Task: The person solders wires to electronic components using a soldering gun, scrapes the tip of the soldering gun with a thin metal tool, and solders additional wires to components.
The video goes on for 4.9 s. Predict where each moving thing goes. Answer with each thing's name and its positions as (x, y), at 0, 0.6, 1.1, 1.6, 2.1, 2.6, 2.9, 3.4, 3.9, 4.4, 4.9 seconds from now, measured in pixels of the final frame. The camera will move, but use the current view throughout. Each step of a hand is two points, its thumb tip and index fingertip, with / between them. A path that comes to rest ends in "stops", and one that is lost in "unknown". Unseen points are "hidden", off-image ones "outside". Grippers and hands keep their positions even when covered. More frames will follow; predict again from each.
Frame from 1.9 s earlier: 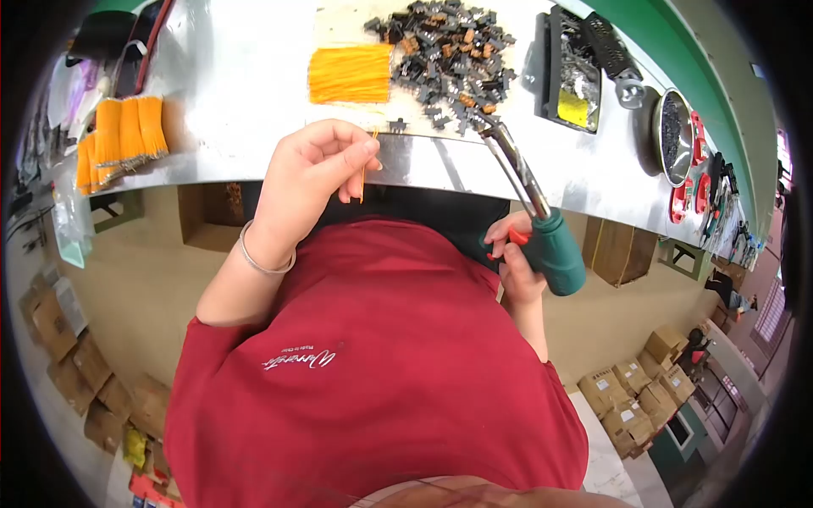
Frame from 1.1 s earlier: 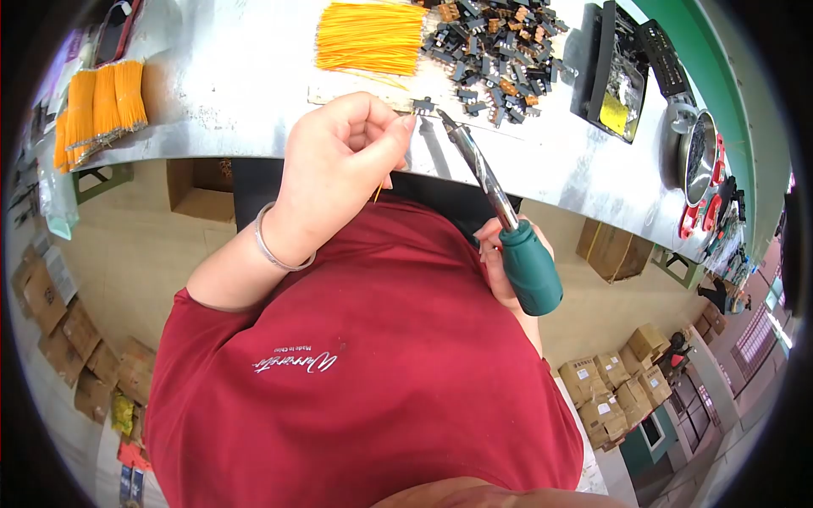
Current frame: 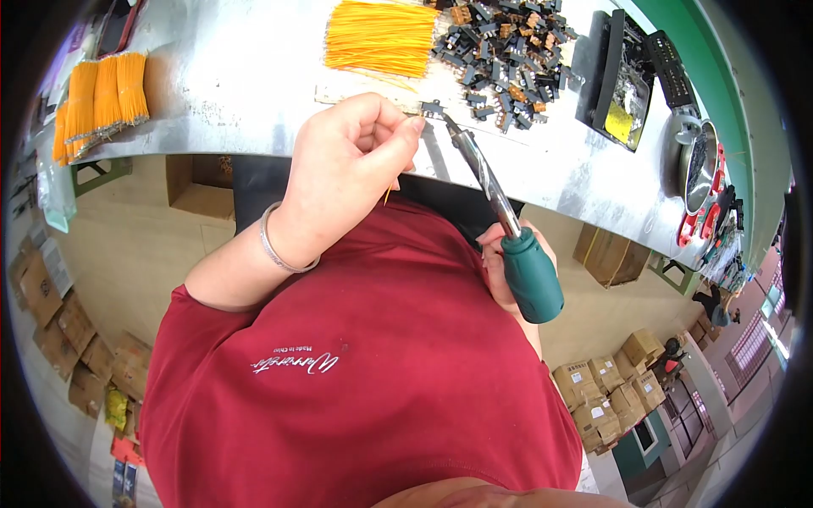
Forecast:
green soldering gun: (522, 246) (508, 240) (517, 245) (521, 246) (523, 245) (523, 244) (520, 242) (518, 243) (596, 231) (605, 213) (604, 212)
small black switch: (432, 107) (432, 107) (432, 107) (432, 107) (432, 107) (432, 107) (432, 107) (432, 107) (430, 109) (255, 53) (256, 50)
pair of thin yellow wires: hidden hidden hidden (392, 195) (416, 183) (416, 180) (416, 181) hidden hidden hidden (251, 107)
right hand: (482, 252)/(484, 241) (491, 238)/(485, 237) (482, 244)/(486, 234) (484, 245)/(488, 236) (486, 246)/(492, 237) (484, 250)/(490, 238) (483, 250)/(485, 240) (484, 243)/(487, 240) (552, 229)/(554, 223) (569, 220)/(566, 214) (567, 221)/(562, 212)

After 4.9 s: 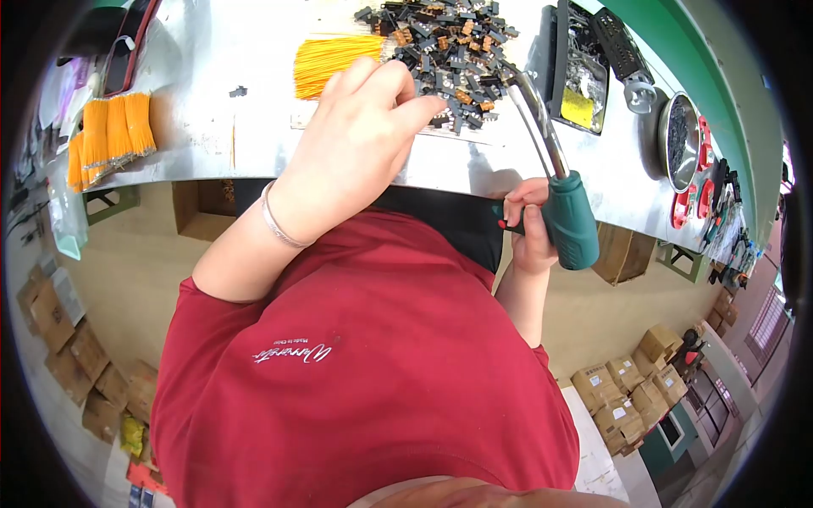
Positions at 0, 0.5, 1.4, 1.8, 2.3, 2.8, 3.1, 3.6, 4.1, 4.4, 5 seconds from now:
green soldering gun: (567, 194) (565, 195) (564, 197) (564, 197) (564, 196) (563, 197) (562, 198) (560, 197) (561, 200) (530, 233) (492, 237)
small black switch: hidden (421, 121) (386, 123) stops
pair of thin yellow wires: hidden hidden hidden hidden hidden hidden hidden hidden (372, 132) (353, 176) (348, 201)
left hand: (402, 121)/(436, 105) (409, 128)/(413, 108) (378, 137)/(380, 116) (345, 111)/(343, 100) (347, 110)/(345, 104) (338, 101)/(336, 93) (341, 108)/(341, 99) (344, 105)/(342, 100) (366, 146)/(365, 127) (368, 149)/(368, 154) (373, 147)/(363, 158)
right hand: (530, 207)/(525, 201) (524, 208)/(526, 198) (528, 212)/(526, 200) (527, 212)/(524, 198) (527, 212)/(525, 200) (523, 213)/(525, 198) (522, 213)/(526, 199) (519, 209)/(524, 199) (524, 215)/(521, 201) (498, 234)/(500, 211) (461, 252)/(460, 231)

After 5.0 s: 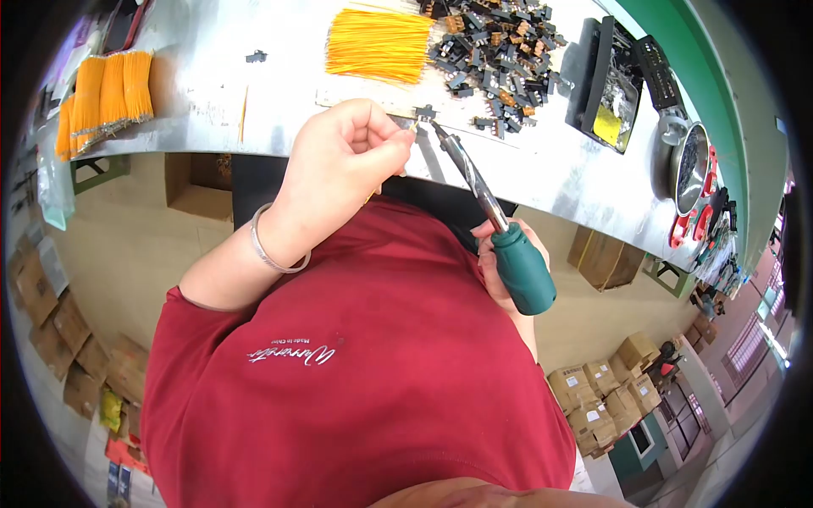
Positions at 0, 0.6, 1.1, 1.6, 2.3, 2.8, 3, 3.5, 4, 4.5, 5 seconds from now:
green soldering gun: (509, 241) (508, 237) (513, 239) (519, 239) (517, 238) (516, 240) (537, 242) (573, 242) (605, 304) (650, 284) (622, 242)
pair of thin yellow wires: (375, 193) (379, 192) (384, 192) (390, 184) (405, 176) (407, 176) (408, 175) (408, 176) (411, 172) (412, 171) (414, 166)
right hand: (475, 253)/(478, 232) (477, 239)/(481, 234) (473, 245)/(483, 237) (481, 245)/(484, 237) (481, 247)/(483, 239) (480, 247)/(482, 238) (490, 238)/(494, 234) (544, 261)/(532, 250) (577, 309)/(572, 286) (630, 285)/(626, 270) (612, 254)/(603, 247)

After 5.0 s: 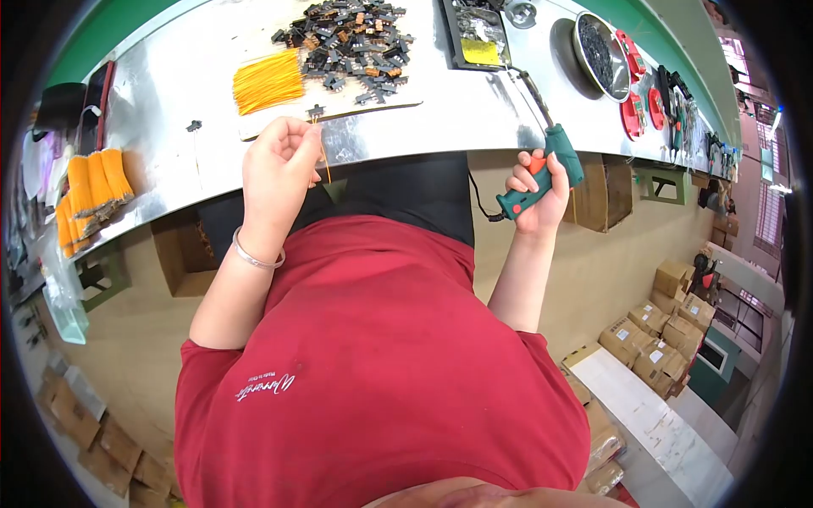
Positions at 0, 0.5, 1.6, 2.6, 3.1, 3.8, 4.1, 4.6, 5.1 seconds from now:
green soldering gun: (556, 142) (563, 144) (602, 196) (611, 173) (628, 176) (584, 42) outside outside outside
small black switch: (315, 112) (313, 113) (310, 119) (196, 118) (191, 115) (183, 112) stops
pair of thin yellow wires: (325, 155) (322, 156) (319, 157) (203, 140) (160, 137) stops
left hand: (317, 130)/(317, 136) (316, 131)/(316, 139) (315, 132)/(314, 149) (195, 97)/(174, 101) (224, 81)/(214, 91) (41, 268)/(45, 266) (71, 299)/(79, 297) (65, 290)/(69, 286) (38, 313)/(41, 339)
right hand: (555, 158)/(541, 156) (560, 162)/(546, 158) (601, 229)/(579, 232) (599, 189)/(593, 181) (614, 191)/(600, 183) (576, 69)/(540, 59) (532, 22)/(498, 20) (543, 30)/(510, 27) (557, 15)/(522, 12)

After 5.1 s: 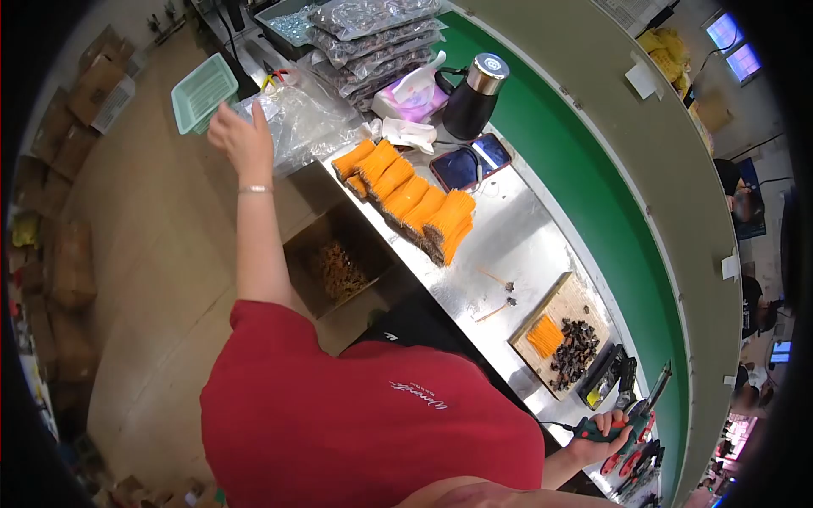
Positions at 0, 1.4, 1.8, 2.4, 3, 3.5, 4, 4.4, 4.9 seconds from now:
green soldering gun: (639, 411) (625, 441) (618, 434) (601, 472) (593, 484) (587, 460) (582, 447) (584, 451) (579, 442)
thin blue-handled screwdriver: hidden (352, 136) (568, 426) (552, 491) (545, 506) (543, 491) (549, 485) (551, 479) (583, 479)
left hand: (253, 104)/(219, 105) (348, 167)/(361, 154) (556, 430)/(554, 429) (538, 488)/(547, 485) (532, 501)/(542, 499) (534, 487)/(537, 484) (539, 479)/(546, 478) (544, 474)/(553, 475) (549, 470)/(560, 466)
right hand: (630, 427)/(625, 419) (614, 446)/(612, 439) (605, 439)/(600, 430) (585, 480)/(581, 470) (575, 493)/(573, 486) (574, 472)/(564, 460) (547, 470)/(544, 445) (544, 472)/(547, 458) (574, 474)/(574, 465)

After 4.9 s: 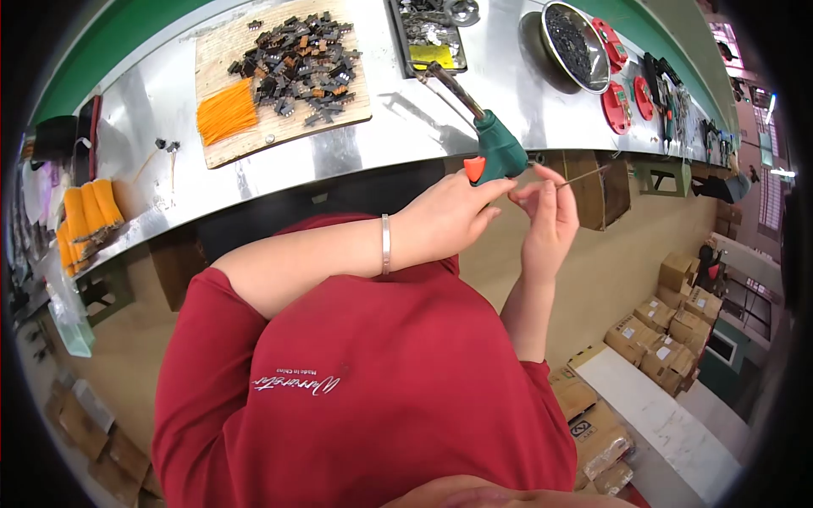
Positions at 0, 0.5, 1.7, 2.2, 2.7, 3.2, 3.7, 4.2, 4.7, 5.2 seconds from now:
green soldering gun: (493, 131) (485, 119) (482, 118) (501, 130) (515, 167) (514, 174) (489, 162) stops
thin blue-handled screwdriver: (578, 178) (522, 107) (431, 50) outside (572, 100) (602, 93) (537, 118) (538, 123) (531, 121) (526, 120)
left hand: (496, 214)/(509, 191) (493, 195)/(504, 175) (488, 193)/(500, 173) (464, 201)/(493, 176) (452, 225)/(487, 210) (455, 233)/(484, 216) (448, 223)/(473, 205) (449, 225)/(475, 208) (449, 223)/(474, 209) (452, 225)/(471, 214)
right hand: (551, 183)/(536, 167) (536, 135)/(527, 101) (458, 44)/(442, 38) outside (606, 102)/(590, 89) (637, 117)/(623, 93) (567, 141)/(557, 120) (569, 147)/(557, 125) (561, 146)/(549, 126) (563, 141)/(555, 116)

